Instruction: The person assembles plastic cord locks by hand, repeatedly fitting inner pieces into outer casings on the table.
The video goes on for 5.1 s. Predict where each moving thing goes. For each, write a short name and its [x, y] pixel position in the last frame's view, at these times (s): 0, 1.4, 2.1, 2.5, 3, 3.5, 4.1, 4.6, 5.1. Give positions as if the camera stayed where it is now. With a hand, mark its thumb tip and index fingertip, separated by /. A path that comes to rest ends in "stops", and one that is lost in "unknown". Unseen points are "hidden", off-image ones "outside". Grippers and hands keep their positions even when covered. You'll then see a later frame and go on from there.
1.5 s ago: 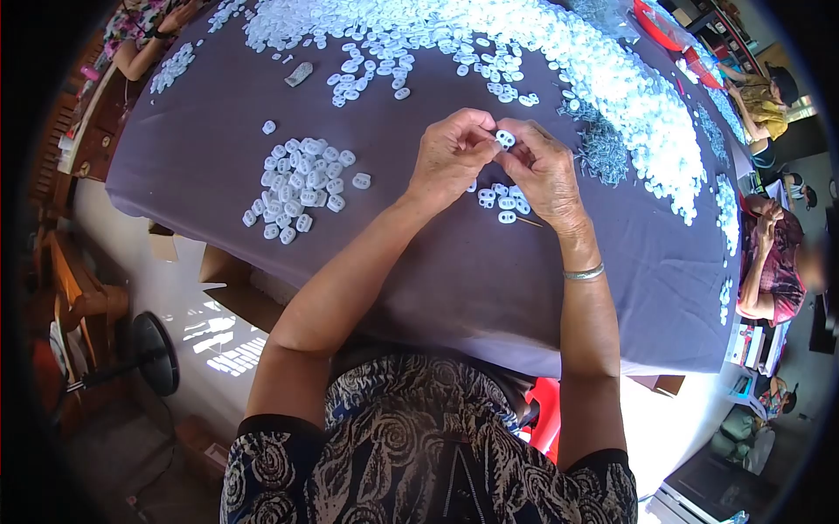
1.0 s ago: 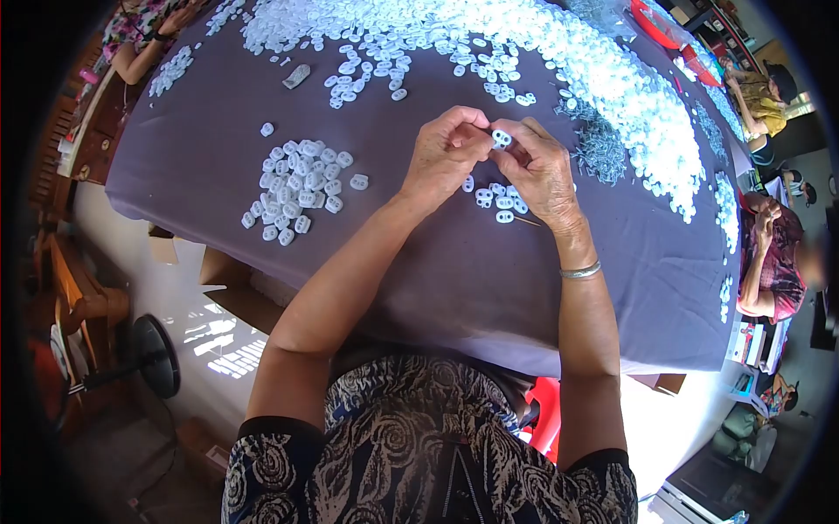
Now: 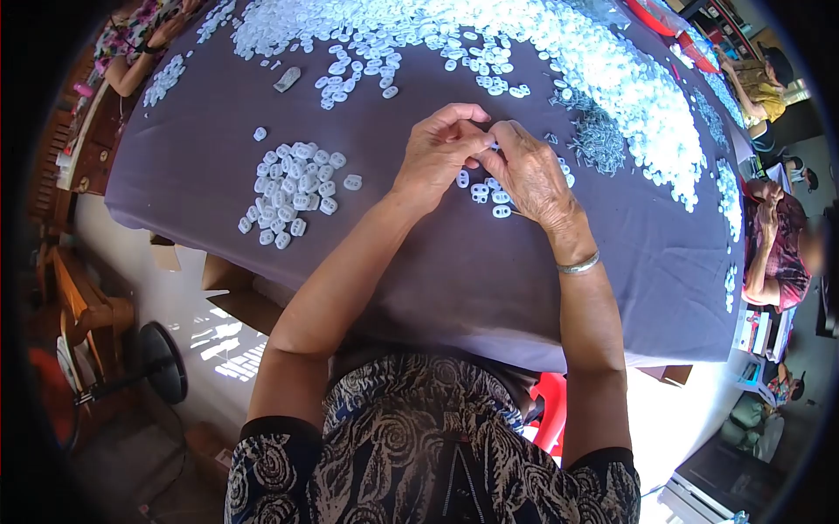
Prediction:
white oval cord lock: [494, 145] [467, 158] [462, 160] [452, 162] [448, 156] [446, 155] [442, 154] [495, 115] hidden
left hand: [488, 137]/[489, 119] [457, 105]/[496, 148] [439, 105]/[490, 150] [422, 112]/[475, 152] [416, 115]/[477, 139] [426, 117]/[477, 142] [419, 119]/[471, 140] [451, 113]/[464, 116] [419, 100]/[429, 97]
right hand: [478, 154]/[497, 139] [451, 171]/[466, 140] [453, 174]/[459, 145] [446, 173]/[447, 150] [439, 168]/[443, 146] [447, 173]/[449, 150] [450, 175]/[448, 148] [479, 120]/[481, 130] [336, 140]/[346, 132]

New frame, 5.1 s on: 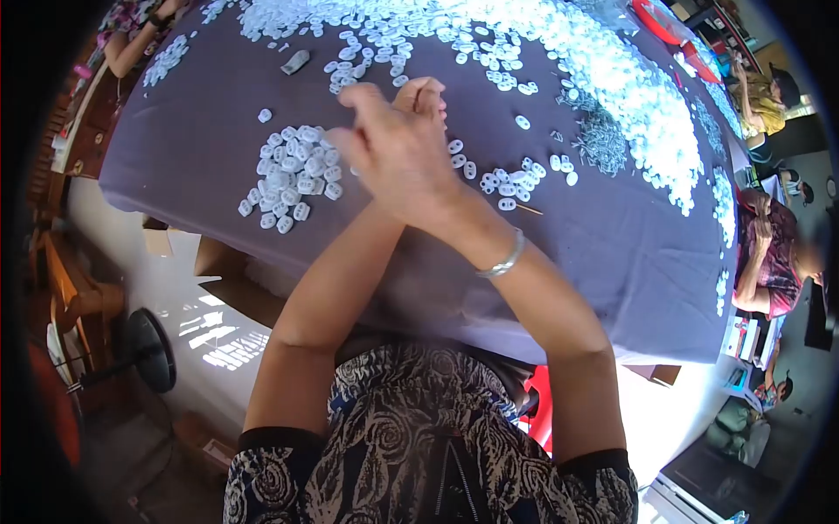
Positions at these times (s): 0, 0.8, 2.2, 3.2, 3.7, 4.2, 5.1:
small white cord lock inner piece: hidden hidden hidden [519, 141] [499, 122] [494, 117] [490, 120]
left hand: [432, 89]/[442, 87] [451, 86]/[460, 94] [492, 112]/[490, 108] [512, 142]/[519, 123] [496, 124]/[500, 104] [491, 120]/[494, 98] [490, 122]/[490, 101]
right hand: [352, 122]/[363, 115] [505, 172]/[505, 167] [511, 168]/[522, 165] [536, 143]/[536, 131] [531, 164]/[534, 162] [538, 154]/[542, 151] [536, 145]/[541, 141]

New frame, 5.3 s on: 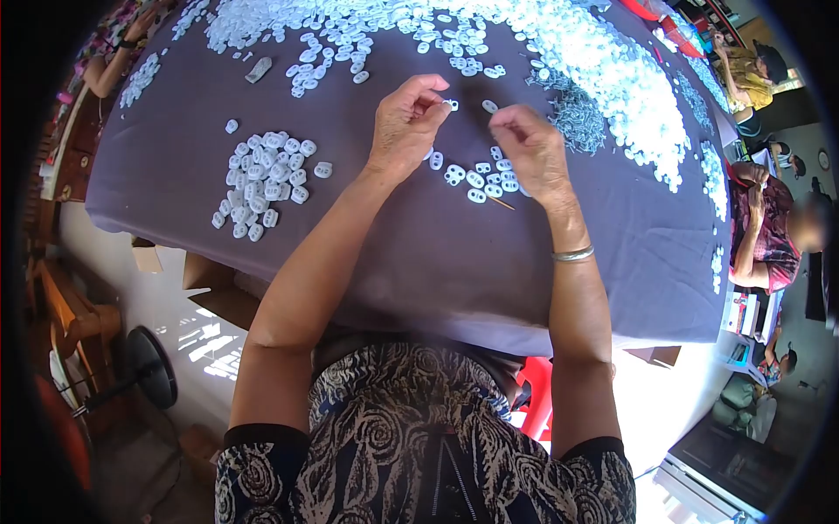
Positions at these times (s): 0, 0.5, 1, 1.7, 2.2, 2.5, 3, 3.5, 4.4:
small white cord lock inner piece: [452, 105] [453, 105] [455, 107] [468, 112] [463, 113] [471, 120] [471, 120] [470, 121] [463, 112]
left hand: [451, 108]/[450, 86] [450, 109]/[448, 90] [451, 110]/[451, 90] [463, 115]/[465, 92] [455, 115]/[457, 88] [462, 120]/[465, 93] [462, 121]/[465, 94] [461, 120]/[464, 94] [456, 113]/[452, 86]
right hand: [498, 129]/[499, 122] [510, 131]/[514, 126] [507, 125]/[511, 121] [513, 114]/[506, 107] [475, 100]/[471, 98] [482, 104]/[477, 102] [477, 106]/[472, 107] [474, 108]/[470, 111] [482, 105]/[482, 101]

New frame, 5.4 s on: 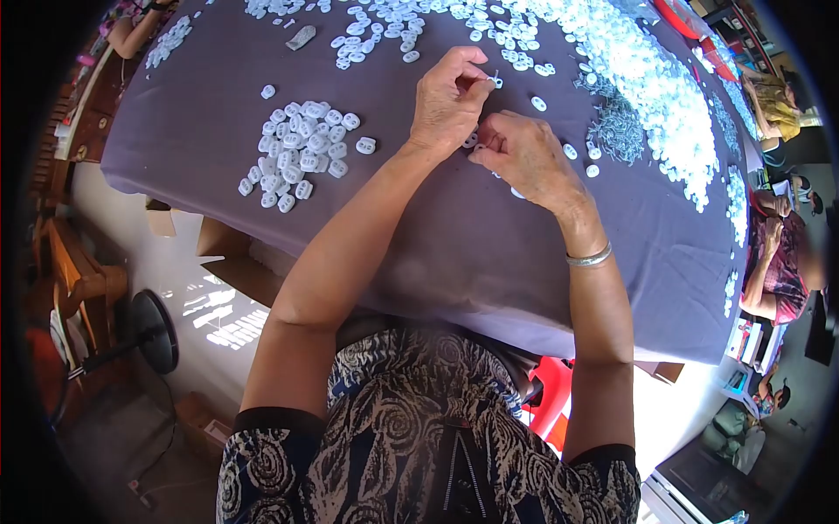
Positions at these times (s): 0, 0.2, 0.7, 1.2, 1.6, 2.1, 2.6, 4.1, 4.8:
white oval cord lock casing: [480, 149] [482, 149] [527, 108] [539, 103] [539, 103] [533, 106] [526, 114] [524, 111] [524, 118]
small white cord lock inner piece: [497, 83] [498, 85] [500, 86] [516, 102] [526, 120] [525, 122] [524, 123] hidden hidden
small metal spring: [496, 75] [497, 77] [501, 78] [517, 94] [529, 113] hidden hidden hidden hidden
left hand: [490, 86]/[485, 61] [491, 87]/[485, 63] [496, 89]/[490, 65] [508, 102]/[507, 79] [517, 119]/[521, 92] unknown
right hand: [482, 152]/[494, 146] [484, 150]/[493, 145] [531, 114]/[530, 105] [543, 108]/[544, 102] [548, 105]/[545, 100] [544, 108]/[539, 104] [533, 114]/[531, 114] [519, 123]/[530, 102] [504, 127]/[525, 111]

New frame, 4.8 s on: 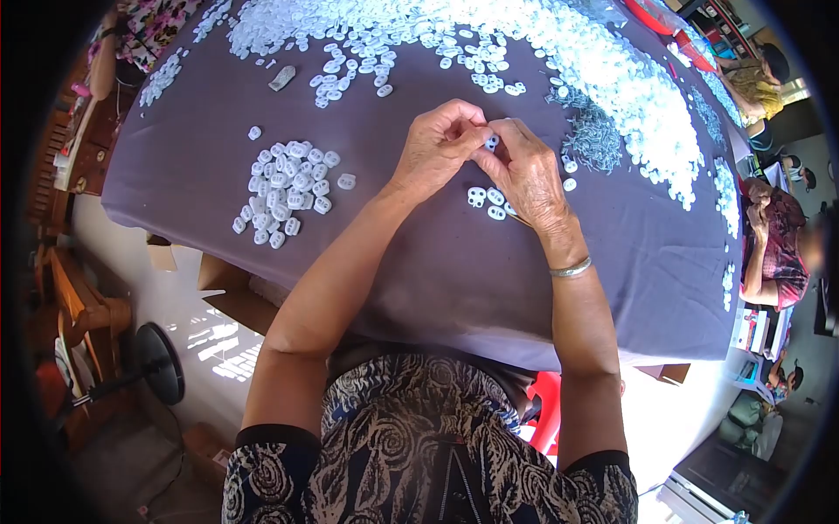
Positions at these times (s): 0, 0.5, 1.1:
white oval cord lock casing: [492, 141] [490, 141] [452, 150]
right hand: [473, 153]/[493, 134] [468, 152]/[495, 140] [452, 164]/[450, 149]

